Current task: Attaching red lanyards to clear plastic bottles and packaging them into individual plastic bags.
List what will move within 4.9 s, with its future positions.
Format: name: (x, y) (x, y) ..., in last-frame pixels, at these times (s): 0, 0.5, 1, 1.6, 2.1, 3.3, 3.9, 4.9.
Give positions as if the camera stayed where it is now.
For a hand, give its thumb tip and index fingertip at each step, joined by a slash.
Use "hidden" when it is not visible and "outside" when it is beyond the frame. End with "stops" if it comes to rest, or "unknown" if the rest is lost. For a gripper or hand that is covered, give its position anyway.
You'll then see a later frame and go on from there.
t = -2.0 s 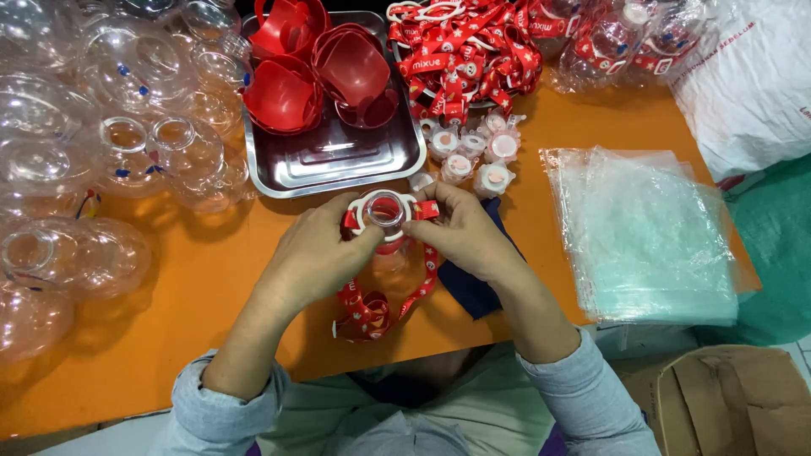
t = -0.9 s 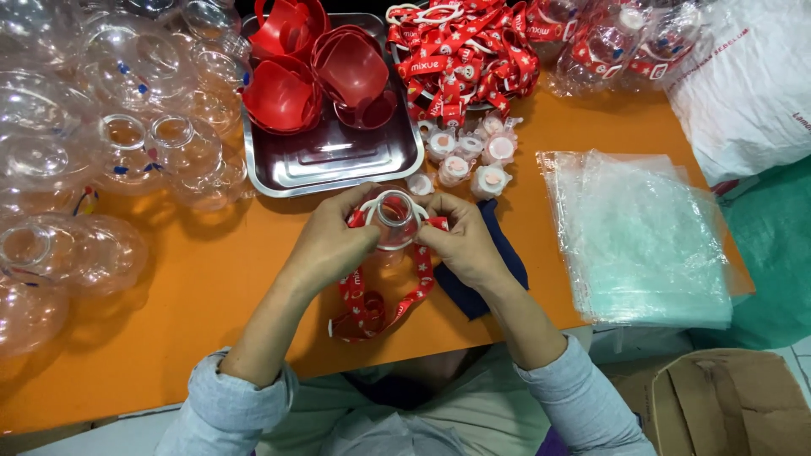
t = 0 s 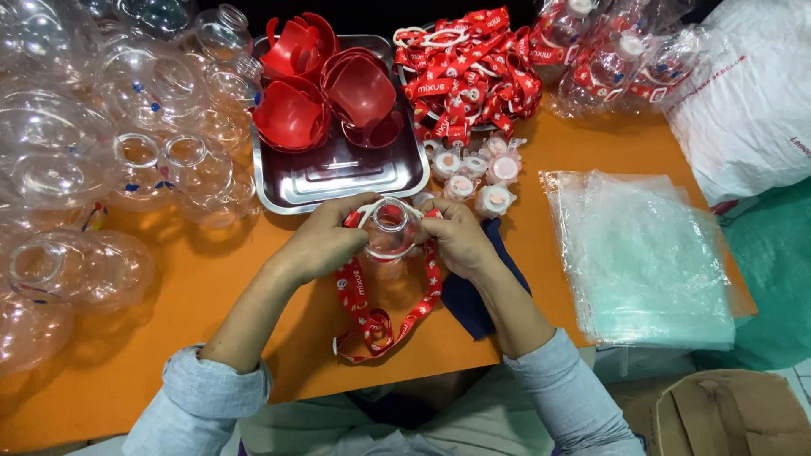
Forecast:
left hand: (368, 248)/(387, 200) (375, 244)/(392, 195) (364, 213)/(375, 203) (366, 214)/(378, 204) (363, 208)/(374, 201) (354, 217)/(372, 212) (358, 220)/(377, 206) (356, 217)/(352, 260)
right hand: (418, 239)/(424, 226) (416, 239)/(415, 224) (418, 234)/(417, 225) (414, 220)/(413, 221) (409, 208)/(396, 201) (403, 217)/(408, 230) (412, 207)/(414, 224) (407, 202)/(419, 211)

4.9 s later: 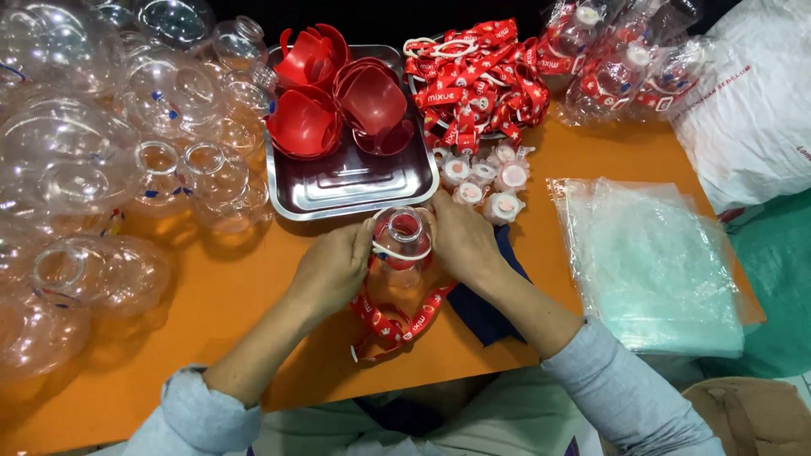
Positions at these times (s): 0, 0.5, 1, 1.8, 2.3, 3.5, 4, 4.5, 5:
clear plastic bottle with red cape: (403, 248) (403, 250) (402, 251) (402, 254) (414, 258) (423, 266) (421, 280) stops
red lanyard with white ring: (395, 312) (394, 313) (390, 307) (389, 312) (396, 310) (401, 312) (402, 328) (409, 326) (414, 324)
left hand: (369, 223)/(365, 265) (379, 255)/(378, 263) (366, 245)/(366, 253) (374, 247)/(387, 251) (390, 254)/(401, 256) (401, 252)/(396, 270) (442, 310)/(431, 240) (453, 288)/(424, 226) (434, 307)/(406, 238)
right hand: (418, 208)/(430, 217) (417, 215)/(424, 221) (427, 224)/(425, 234) (439, 215)/(424, 225) (453, 219)/(435, 230) (451, 245)/(441, 238) (435, 250)/(435, 269) (452, 265)/(449, 284) (413, 297)/(450, 215)

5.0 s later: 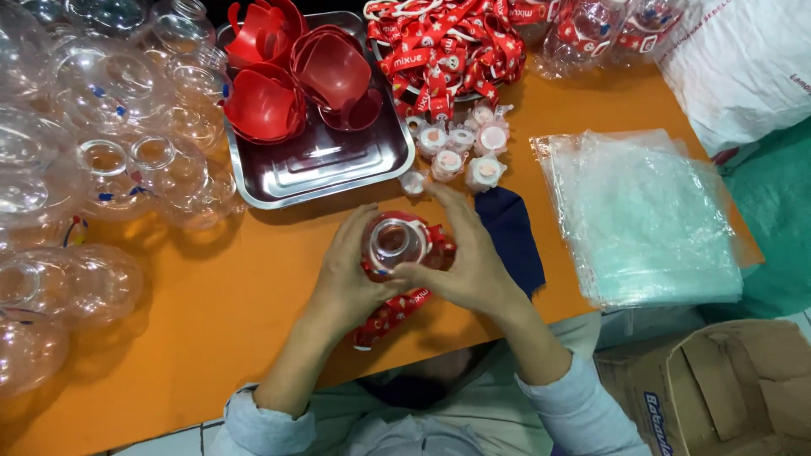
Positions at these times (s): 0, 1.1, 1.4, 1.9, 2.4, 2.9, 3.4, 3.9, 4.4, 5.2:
clear plastic bottle with red cape: (398, 250) (424, 218) (424, 217) (424, 217) (423, 215) (424, 211) (426, 209) (420, 212) (410, 215) (399, 209)
red lanyard with white ring: (395, 301) (404, 288) (406, 289) (408, 300) (404, 300) (405, 291) (409, 289) (401, 278) (402, 265) (405, 266)
left hand: (417, 282)/(381, 214) (393, 240)/(404, 257) (403, 249)/(398, 270) (397, 236)/(399, 253) (400, 226)/(417, 258) (427, 233)/(420, 239) (409, 227)/(413, 247) (390, 216)/(389, 235) (377, 222)/(368, 223) (422, 239)/(387, 177)
right hand: (391, 273)/(422, 184) (410, 198)/(419, 177) (412, 199)/(421, 177) (410, 197)/(423, 175) (406, 194)/(420, 171) (408, 191)/(421, 170) (407, 188)/(414, 172) (404, 198)/(406, 178) (453, 182)/(444, 163) (436, 203)/(441, 228)

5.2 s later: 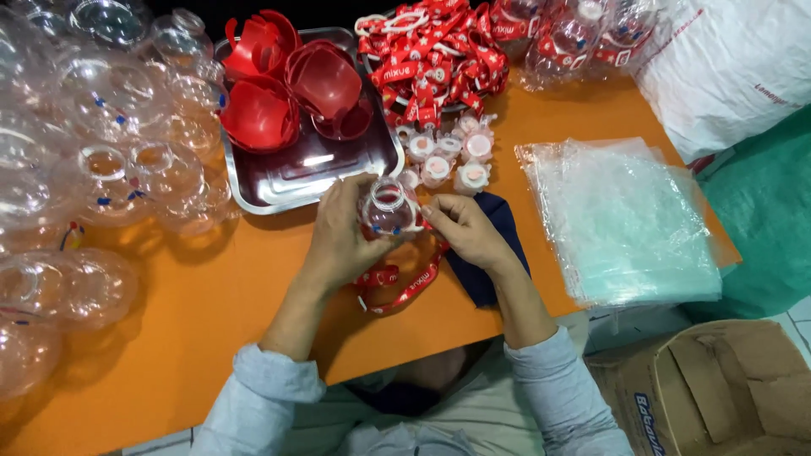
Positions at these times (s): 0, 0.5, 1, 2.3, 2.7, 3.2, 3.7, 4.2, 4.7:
clear plastic bottle with red cape: (388, 213) (387, 215) (388, 219) (394, 222) (392, 223) (408, 213) (392, 223) stops
red lanyard with white ring: (395, 269) (393, 272) (388, 274) (386, 279) (387, 280) (382, 278) (387, 284) stops
left hand: (410, 241)/(376, 183) (398, 251)/(370, 184) (385, 252)/(362, 203) (360, 244)/(357, 197) (363, 236)/(359, 213) (335, 228)/(349, 217) (389, 270)/(370, 201) (398, 271)/(362, 192) (404, 271)/(374, 196)
right hand: (424, 208)/(430, 231) (420, 217)/(425, 204) (424, 217)/(425, 183) (390, 257)/(403, 193) (398, 261)/(404, 196) (399, 250)/(419, 195) (389, 264)/(400, 201) (396, 263)/(404, 195) (380, 265)/(392, 197)

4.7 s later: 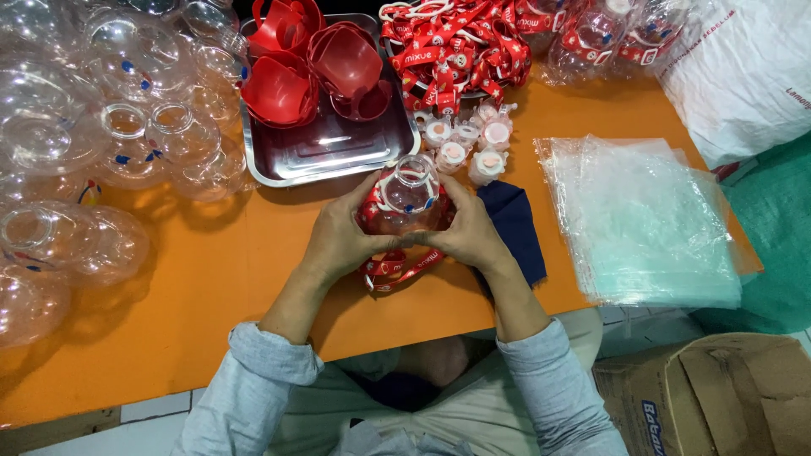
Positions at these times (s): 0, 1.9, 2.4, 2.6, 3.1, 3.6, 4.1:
clear plastic bottle with red cape: (405, 200) (632, 63) (625, 58) (622, 56) (617, 52) (436, 143) (397, 202)
red lanyard with white ring: (397, 261) (435, 173) (460, 207) (468, 214) (476, 214) (412, 301) (388, 313)
left hand: (415, 248)/(390, 171) (350, 232)/(358, 217) (379, 278)/(403, 276) (392, 278)/(396, 301) (394, 289)/(418, 287) (378, 432)/(390, 422) (359, 420)/(365, 430)
right hand: (391, 241)/(408, 173) outside unknown

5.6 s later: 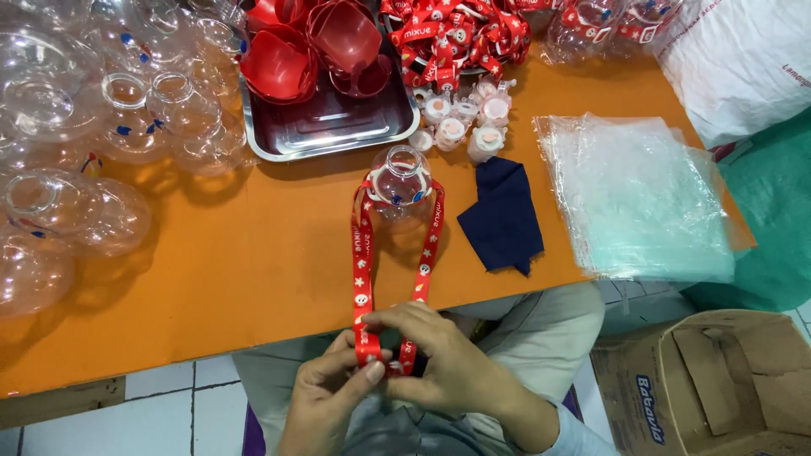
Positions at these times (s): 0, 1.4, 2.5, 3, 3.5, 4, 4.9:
red lanyard with white ring: (393, 285) (414, 109) (389, 169) (398, 214) (400, 238) (399, 233) (396, 227)
left hand: (381, 369)/(390, 355) (335, 185)/(359, 161) (325, 166)/(346, 159) (332, 235)/(330, 217) (386, 264)/(379, 236) (407, 259)/(390, 232) (393, 252)/(395, 235)
right hand: (370, 387)/(363, 322) (470, 50)/(445, 45) (449, 132)/(442, 132) (468, 224)/(461, 210) (395, 272)/(410, 233) (402, 274)/(404, 251) (399, 252)/(394, 246)

